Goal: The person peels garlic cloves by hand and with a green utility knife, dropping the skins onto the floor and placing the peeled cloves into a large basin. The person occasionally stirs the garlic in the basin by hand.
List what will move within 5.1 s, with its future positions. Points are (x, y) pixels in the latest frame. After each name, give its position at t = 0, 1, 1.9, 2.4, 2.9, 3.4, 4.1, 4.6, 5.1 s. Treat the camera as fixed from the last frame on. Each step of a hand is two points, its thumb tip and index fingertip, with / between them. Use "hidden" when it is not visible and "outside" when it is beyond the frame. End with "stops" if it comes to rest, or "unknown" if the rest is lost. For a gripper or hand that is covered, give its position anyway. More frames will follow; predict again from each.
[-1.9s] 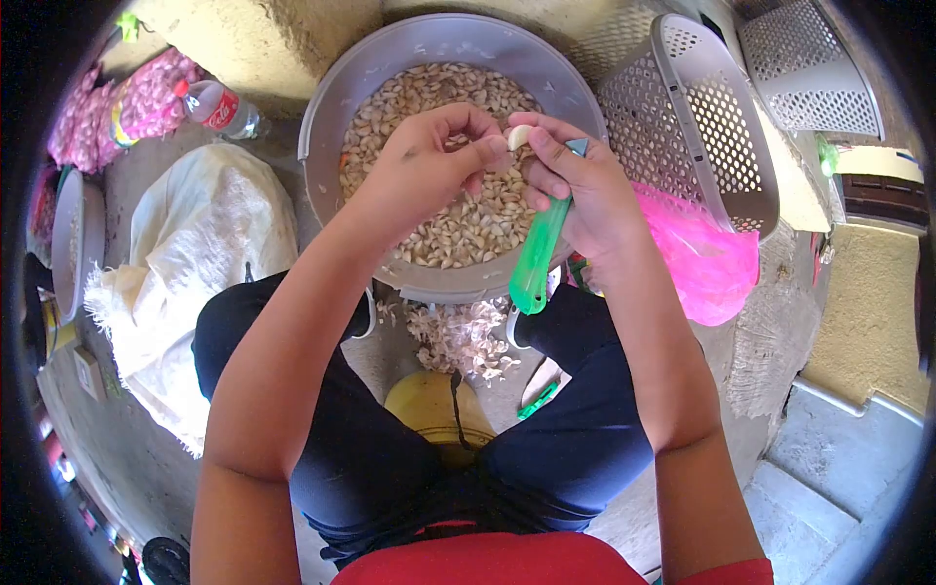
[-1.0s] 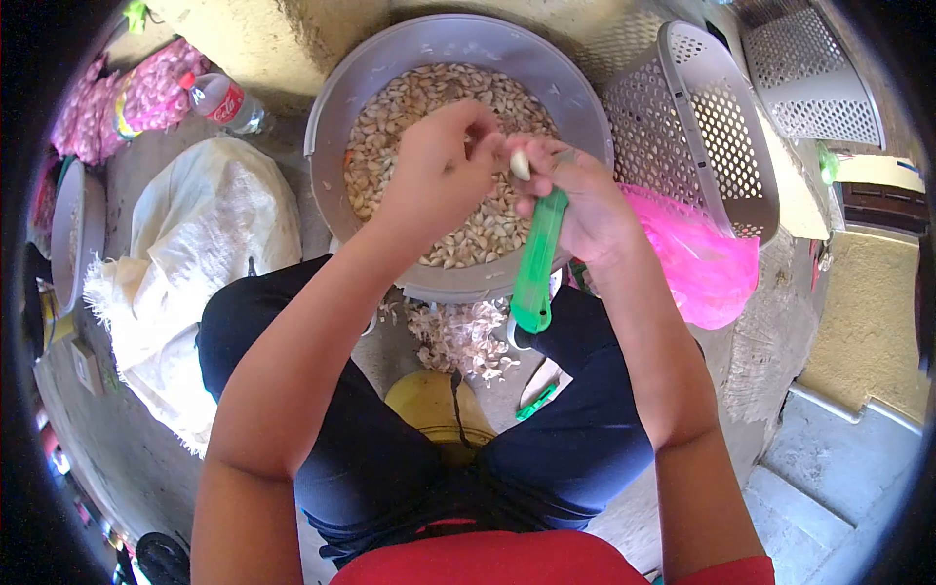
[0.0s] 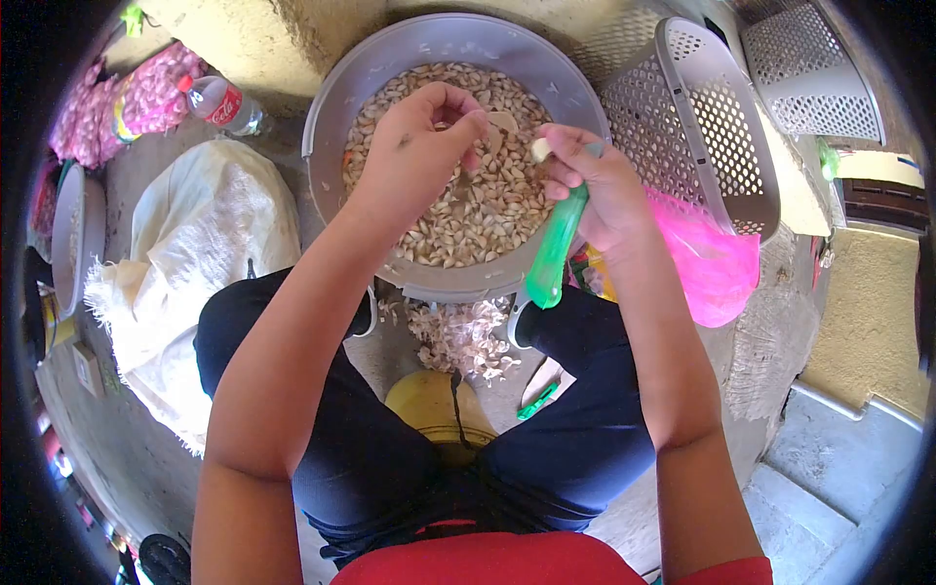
green utility knife: (560, 234) hidden hidden hidden hidden (488, 284) (500, 279) (508, 272) (507, 302)
small garlic clove: hidden hidden hidden hidden (468, 149) (486, 180) (509, 179) (504, 182) (505, 191)
left hand: (483, 116)/(481, 115) (501, 183)/(489, 179) (420, 153)/(424, 128) (444, 112)/(445, 106) (464, 123)/(459, 114) (488, 159)/(481, 151) (485, 166)/(483, 160) (488, 192)/(479, 186) (497, 196)/(486, 194)
right hand: (557, 133)/(540, 131) (508, 205)/(513, 180) (455, 341)/(449, 327) (446, 343)/(445, 333) (410, 338)/(416, 323) (504, 184)/(494, 169) (519, 181)/(515, 165) (505, 188)/(510, 171) (523, 188)/(499, 178)

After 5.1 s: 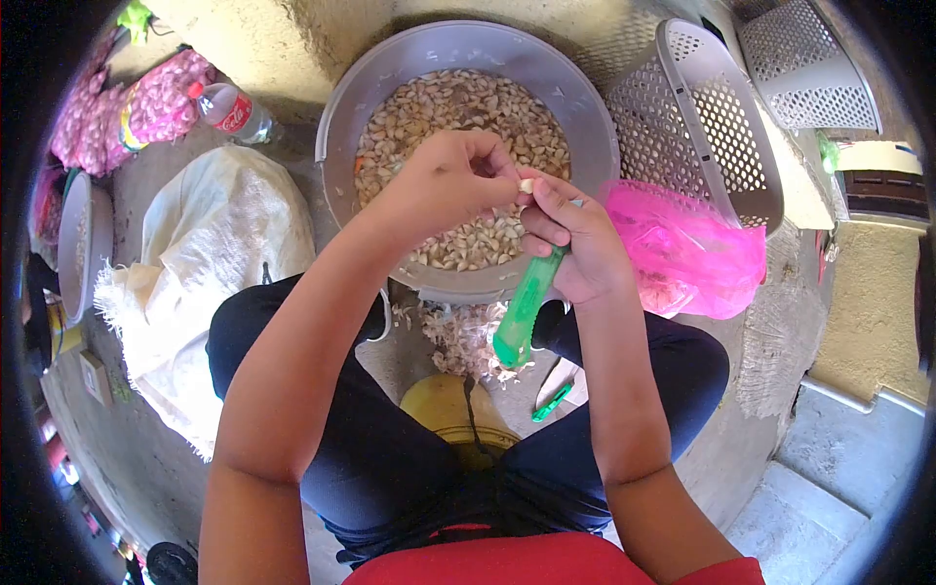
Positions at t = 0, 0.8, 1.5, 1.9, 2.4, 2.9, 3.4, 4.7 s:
green utility knife: (531, 292) (542, 283) (595, 276) (622, 244) (670, 244) (656, 248) (643, 252) (629, 251)
left hand: (519, 191)/(508, 189) (501, 170)/(495, 171) (478, 165)/(464, 162) (480, 216)/(473, 206) (442, 205)/(435, 199) (425, 227)/(422, 225) (467, 167)/(475, 162) (452, 181)/(445, 169)
right hand: (544, 183)/(520, 174) (537, 188)/(517, 176) (570, 196)/(556, 191) (633, 151)/(612, 144) (589, 182)/(585, 164) (581, 205)/(578, 185) (530, 264)/(531, 244) (530, 264)/(526, 240)

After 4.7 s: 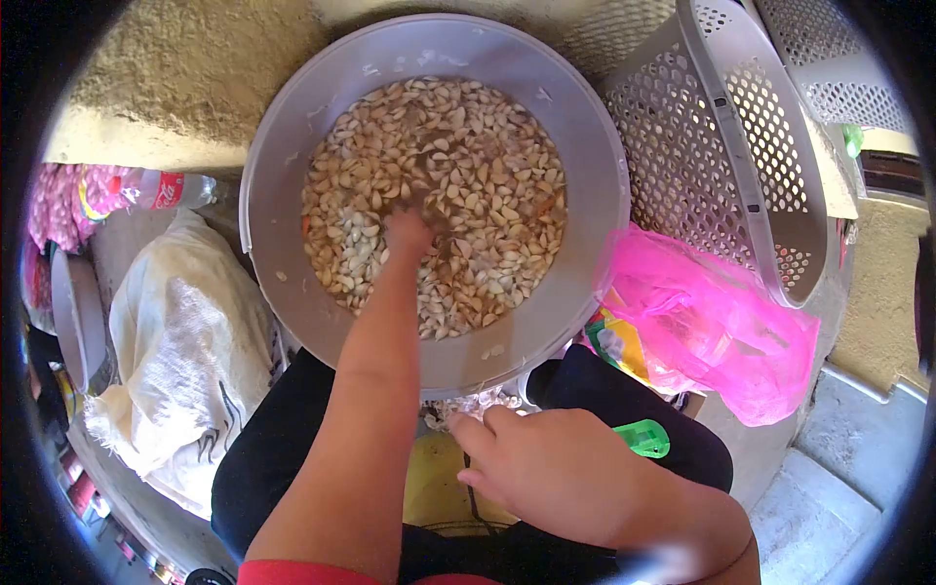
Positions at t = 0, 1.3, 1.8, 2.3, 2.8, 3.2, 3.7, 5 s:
green utility knife: (626, 440) (628, 428) (636, 430) (640, 427) (635, 425) stops
left hand: (419, 225)/(410, 210) (448, 177)/(450, 179) (447, 185)/(451, 186) (466, 203)/(460, 201) (496, 199)/(501, 181) (498, 208)/(496, 201) (487, 192)/(488, 179) (501, 230)/(502, 220)

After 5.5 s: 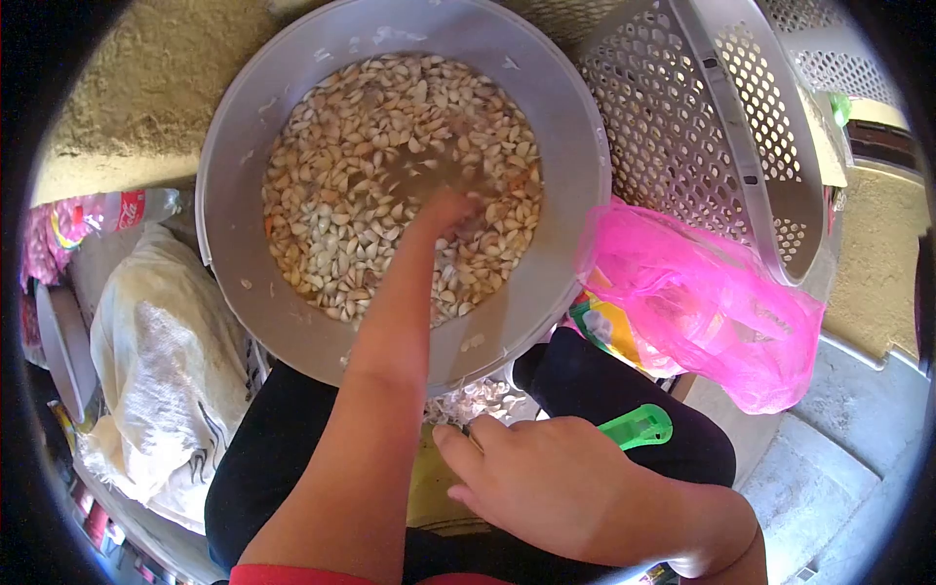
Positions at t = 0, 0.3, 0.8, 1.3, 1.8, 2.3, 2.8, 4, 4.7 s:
green utility knife: (622, 430) (628, 435) (655, 446) (633, 412) (677, 419) (686, 432) (675, 436) (727, 406) (596, 526)
handful of peeled garlic cloves: hidden (444, 141) (429, 121) (742, 48) hidden hidden hidden hidden hidden
handful of garlic cloves: hidden hidden hidden hidden hidden hidden hidden (473, 214) (189, 406)
left hand: (473, 208)/(471, 207) (437, 121)/(451, 112) (422, 92)/(441, 71) (785, 11)/(762, 13) (434, 120)/(427, 112) (438, 178)/(442, 156) (433, 186)/(435, 183) (442, 188)/(475, 181) (79, 369)/(112, 250)
right hand: (467, 487)/(468, 435) (489, 481)/(481, 456) (482, 527)/(492, 482) (509, 495)/(508, 473) (581, 475)/(574, 463) (581, 481)/(572, 465) (564, 493)/(557, 466) (583, 410)/(595, 374) (391, 498)/(370, 293)

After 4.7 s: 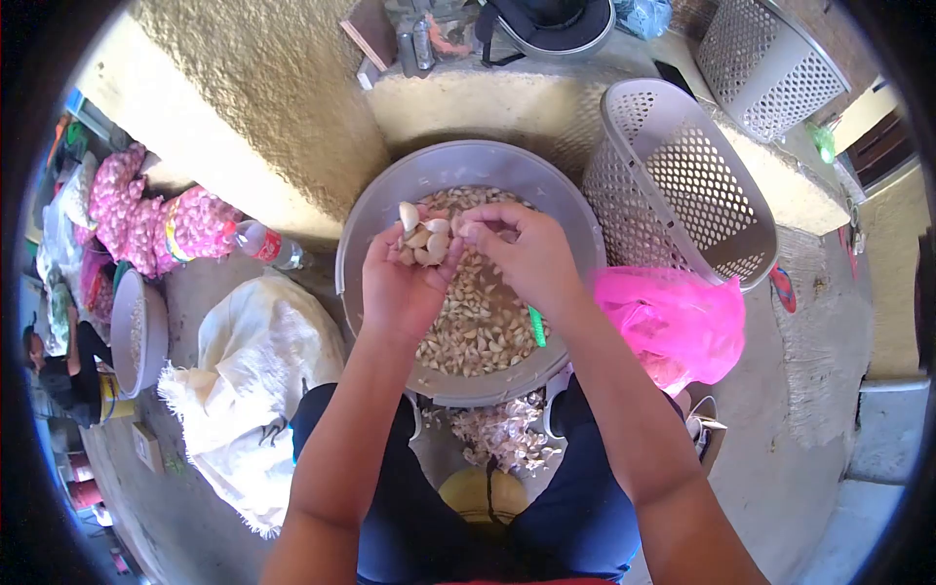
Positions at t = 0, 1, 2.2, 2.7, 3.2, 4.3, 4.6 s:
green utility knife: (535, 320) (505, 286) (507, 300) (497, 307) (489, 310) stops
white garlic clove: hidden (462, 210) (456, 225) (459, 218) (453, 222) (436, 235) (440, 236)
left hand: (400, 219)/(424, 204) (446, 212)/(452, 210) (444, 242)/(449, 238) (449, 236)/(452, 235) (450, 240)/(448, 240) (430, 233)/(430, 234) (432, 236)/(434, 239)
right hand: (472, 232)/(473, 215) (470, 196)/(469, 207) (454, 223)/(453, 224) (459, 215)/(457, 216) (452, 217)/(456, 220) (445, 241)/(445, 230) (440, 237)/(441, 227)

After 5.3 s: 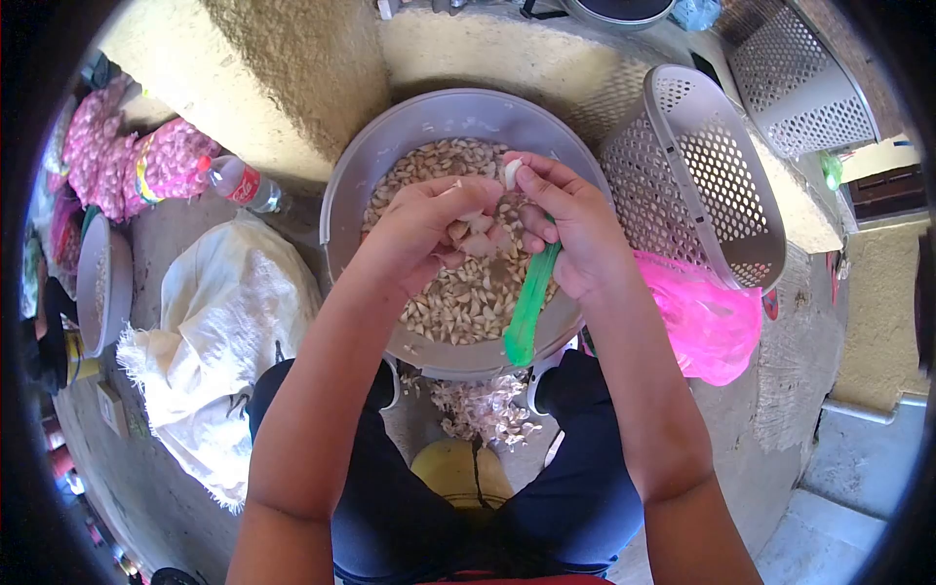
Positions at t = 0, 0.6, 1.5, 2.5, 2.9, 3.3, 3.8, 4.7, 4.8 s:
green utility knife: (532, 292) (548, 296) (532, 291) (526, 290) (527, 291) (536, 289) (589, 286) (595, 308) hidden
handful of garlic cloves: (471, 231) (438, 190) (442, 199) (453, 225) (459, 226) (448, 218) (451, 216) (447, 204) (436, 197)
white garlic clove: (513, 174) (488, 189) (487, 185) (509, 167) (500, 175) (511, 172) hidden hidden hidden
left hand: (491, 187)/(496, 195) (479, 192)/(469, 186) (474, 185)/(473, 187) (471, 176)/(479, 183) (477, 175)/(486, 192) (463, 173)/(476, 176) (466, 168)/(471, 185) (448, 155)/(464, 174) (436, 144)/(451, 163)
right hand: (521, 170)/(506, 166) (495, 192)/(493, 185) (496, 182)/(490, 171) (531, 160)/(498, 160) (520, 164)/(488, 168) (527, 167)/(508, 168) (538, 191)/(541, 173) (511, 233)/(509, 226) (496, 325)/(495, 316)

